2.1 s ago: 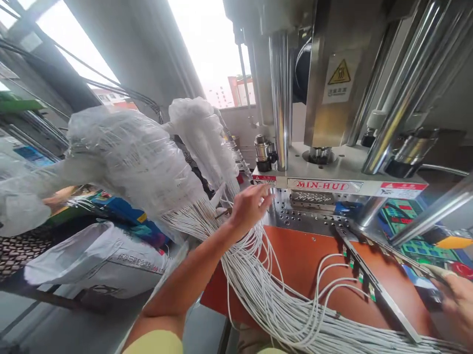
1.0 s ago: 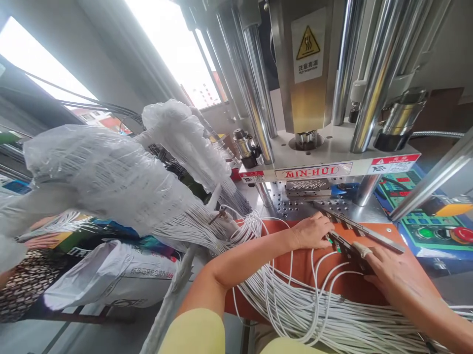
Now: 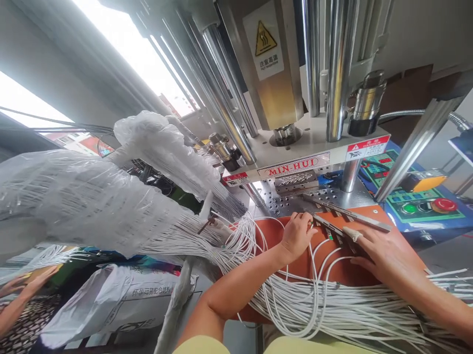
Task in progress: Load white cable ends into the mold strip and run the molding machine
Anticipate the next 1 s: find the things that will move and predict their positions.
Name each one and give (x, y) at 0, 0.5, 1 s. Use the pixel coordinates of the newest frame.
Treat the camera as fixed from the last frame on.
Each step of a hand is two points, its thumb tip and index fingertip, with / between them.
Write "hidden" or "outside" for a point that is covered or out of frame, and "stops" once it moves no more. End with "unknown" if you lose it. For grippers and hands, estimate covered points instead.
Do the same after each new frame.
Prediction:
left hand: (317, 231)/(314, 226) (303, 228)/(311, 226) (315, 235)/(320, 233)

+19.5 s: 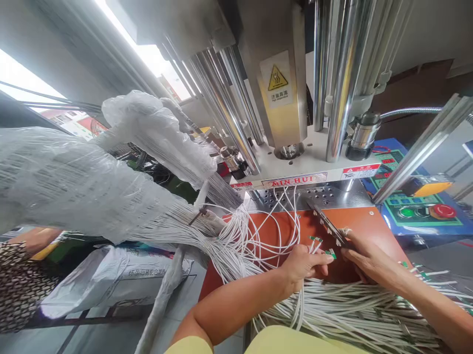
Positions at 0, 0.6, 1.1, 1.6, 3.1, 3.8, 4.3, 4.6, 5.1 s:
bunch of white cables with green ends: (305, 267) (310, 267) (311, 268) (311, 269) (304, 266) (309, 267) (310, 272) (310, 271) (316, 262)
left hand: (336, 260)/(327, 267) (342, 257)/(323, 257) (339, 257)/(323, 256) (337, 257)/(326, 255) (329, 247)/(324, 256) (329, 243)/(329, 253) (330, 243)/(333, 254) (332, 241)/(332, 253) (329, 237)/(329, 240)
right hand: (341, 251)/(342, 249) (342, 252)/(338, 247) (341, 252)/(333, 242) (339, 259)/(336, 249) stops

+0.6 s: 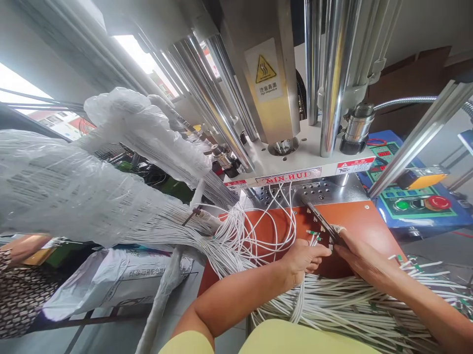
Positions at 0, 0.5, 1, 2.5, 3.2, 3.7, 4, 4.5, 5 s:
left hand: (337, 253)/(318, 254) (334, 253)/(318, 252) (332, 253)/(321, 251) (324, 243)/(319, 252) (324, 239)/(324, 249) (325, 239)/(328, 250) (327, 237)/(327, 248) (324, 233)/(324, 235) (316, 223)/(314, 223)

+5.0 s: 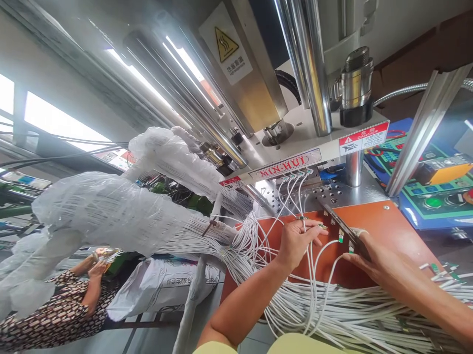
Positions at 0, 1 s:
left hand: (324, 228)/(325, 227) (333, 232)/(338, 231)

